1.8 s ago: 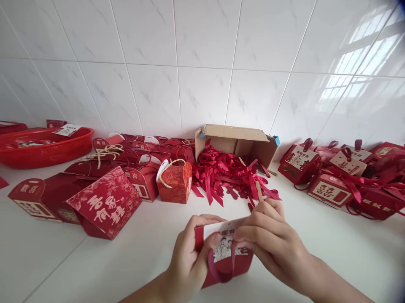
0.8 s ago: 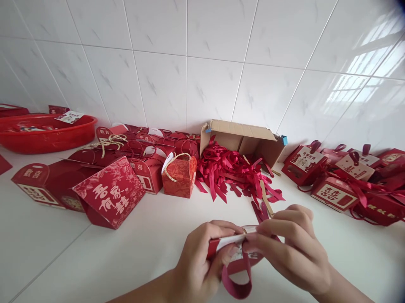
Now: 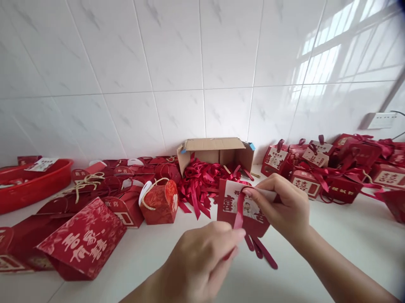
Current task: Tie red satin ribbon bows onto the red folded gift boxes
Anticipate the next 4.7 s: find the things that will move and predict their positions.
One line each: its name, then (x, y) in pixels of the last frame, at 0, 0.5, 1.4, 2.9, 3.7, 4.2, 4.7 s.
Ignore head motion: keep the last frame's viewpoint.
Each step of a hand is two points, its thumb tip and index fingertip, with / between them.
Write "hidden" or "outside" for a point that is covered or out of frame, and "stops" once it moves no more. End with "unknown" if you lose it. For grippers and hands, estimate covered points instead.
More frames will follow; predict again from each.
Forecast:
red gift box with wedding couple picture: (244, 209) (276, 201) (262, 220) (274, 209) (269, 209) (274, 193) (272, 192)
dark red handle strap: (239, 215) (250, 179) (233, 187) (255, 200) (262, 209) (273, 221) (275, 228)
left hand: (225, 249)/(247, 240) (236, 188)/(249, 188) (218, 189)/(233, 161) (267, 189)/(267, 189) (272, 198)/(275, 197) (278, 215)/(298, 211) (280, 232)/(295, 228)
right hand: (249, 189)/(260, 201) (277, 178)/(288, 184) (276, 216)/(283, 219) (278, 206)/(282, 209) (275, 203)/(281, 209) (291, 210)/(286, 203) (292, 214)/(287, 209)

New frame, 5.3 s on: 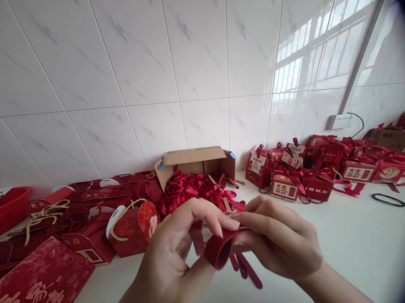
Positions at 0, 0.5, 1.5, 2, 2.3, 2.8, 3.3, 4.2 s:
red gift box with wedding couple picture: (221, 236) (224, 263) (218, 270) (220, 267) (219, 265) (221, 268) (224, 273) (261, 178)
dark red handle strap: (219, 249) (214, 213) (220, 201) (222, 203) (218, 205) (219, 206) (221, 210) (263, 149)
left hand: (229, 247)/(220, 243) (210, 220)/(218, 206) (219, 209)/(221, 191) (218, 208)/(203, 175) (214, 206)/(201, 177) (217, 210)/(213, 190) (218, 211)/(213, 192) (192, 190)/(179, 164)
right hand: (239, 237)/(233, 223) (224, 220)/(222, 218) (214, 237)/(221, 229) (217, 236)/(220, 228) (218, 233)/(220, 221) (212, 238)/(223, 225) (212, 245)/(227, 233) (270, 175)/(271, 168)

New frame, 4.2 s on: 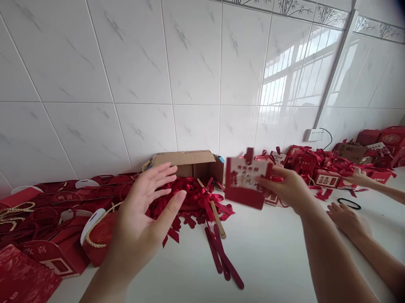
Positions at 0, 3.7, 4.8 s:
red floral gift box: (22, 278) (167, 284) hidden
tan handle strap: (218, 219) (218, 219) (226, 200)
left hand: (183, 190)/(171, 165) (145, 273)/(146, 263) (187, 244)/(205, 235)
right hand: (255, 179)/(256, 173) (245, 238)/(240, 235) (221, 217)/(224, 220)

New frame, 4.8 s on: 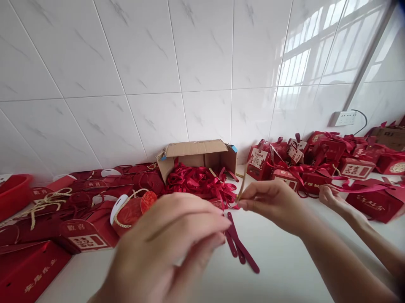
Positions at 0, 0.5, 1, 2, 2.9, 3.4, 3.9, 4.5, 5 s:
red floral gift box: hidden hidden hidden (225, 240) (225, 240) (225, 240) (225, 240) (225, 240) (203, 228)
tan handle strap: (241, 189) (260, 204) (256, 198) (241, 207) (265, 262) (285, 268) (280, 286) outside (285, 280)
left hand: (206, 232)/(225, 225) (235, 233)/(237, 230) (225, 213)/(232, 212) (233, 213)/(240, 215) (233, 226)/(235, 214) (244, 226)/(245, 235) (244, 228)/(245, 237) (278, 266)/(283, 279) (204, 210)/(199, 193)
right hand: (238, 205)/(240, 209) (238, 236)/(238, 243) (236, 218)/(226, 219) (244, 207)/(233, 217) (254, 236)/(248, 225) (255, 239)/(249, 223) (258, 245)/(257, 236) (276, 281)/(274, 282) (298, 238)/(302, 232)

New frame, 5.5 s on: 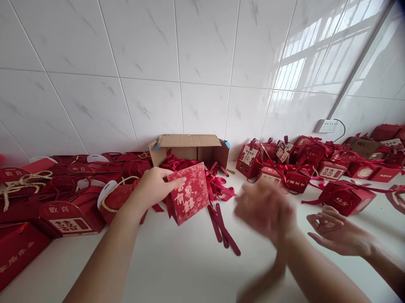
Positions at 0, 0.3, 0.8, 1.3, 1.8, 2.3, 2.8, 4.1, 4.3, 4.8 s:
red floral gift box: (189, 193) (192, 189) (220, 199) (219, 198) (218, 200) (220, 203) (229, 196) (227, 202) (227, 202) (229, 207)
tan handle strap: (269, 276) (231, 262) (225, 205) (227, 204) (228, 202) (232, 206) (230, 190) (207, 214) (206, 212) (207, 219)
left hand: (187, 182)/(180, 189) (186, 164)/(185, 174) (217, 191)/(226, 191) (216, 193)/(227, 190) (215, 194)/(226, 190) (220, 199)/(232, 194) (225, 195)/(213, 169) (217, 202)/(229, 209) (217, 203)/(227, 210) (224, 206)/(231, 224)
right hand: (271, 210)/(251, 215) (231, 256)/(226, 251) (232, 197)/(229, 195) (232, 197)/(229, 196) (234, 199)/(232, 196) (236, 196)/(240, 192) (240, 182)/(252, 181) (233, 224)/(242, 224) (234, 224)/(244, 223) (239, 229)/(249, 230)

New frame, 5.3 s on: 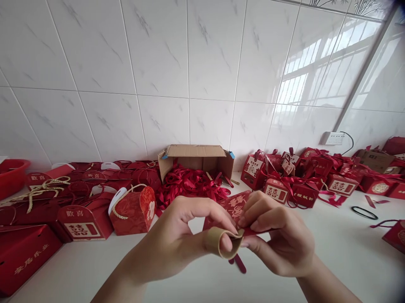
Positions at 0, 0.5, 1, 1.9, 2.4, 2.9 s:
red floral gift box: (233, 212) (231, 212) (230, 211) (212, 247) (286, 159) (368, 200)
tan handle strap: (220, 242) (222, 250) (236, 244) (230, 205) (327, 156) hidden
left hand: (240, 241)/(238, 243) (239, 261)/(241, 242) (230, 239)/(233, 214) (231, 210)/(231, 211) (211, 192)/(206, 179) (211, 191)/(204, 177)
right hand: (245, 238)/(254, 239) (246, 235)/(258, 241) (249, 226)/(265, 230) (226, 218)/(223, 219) (302, 158)/(305, 158) (326, 158)/(342, 148)

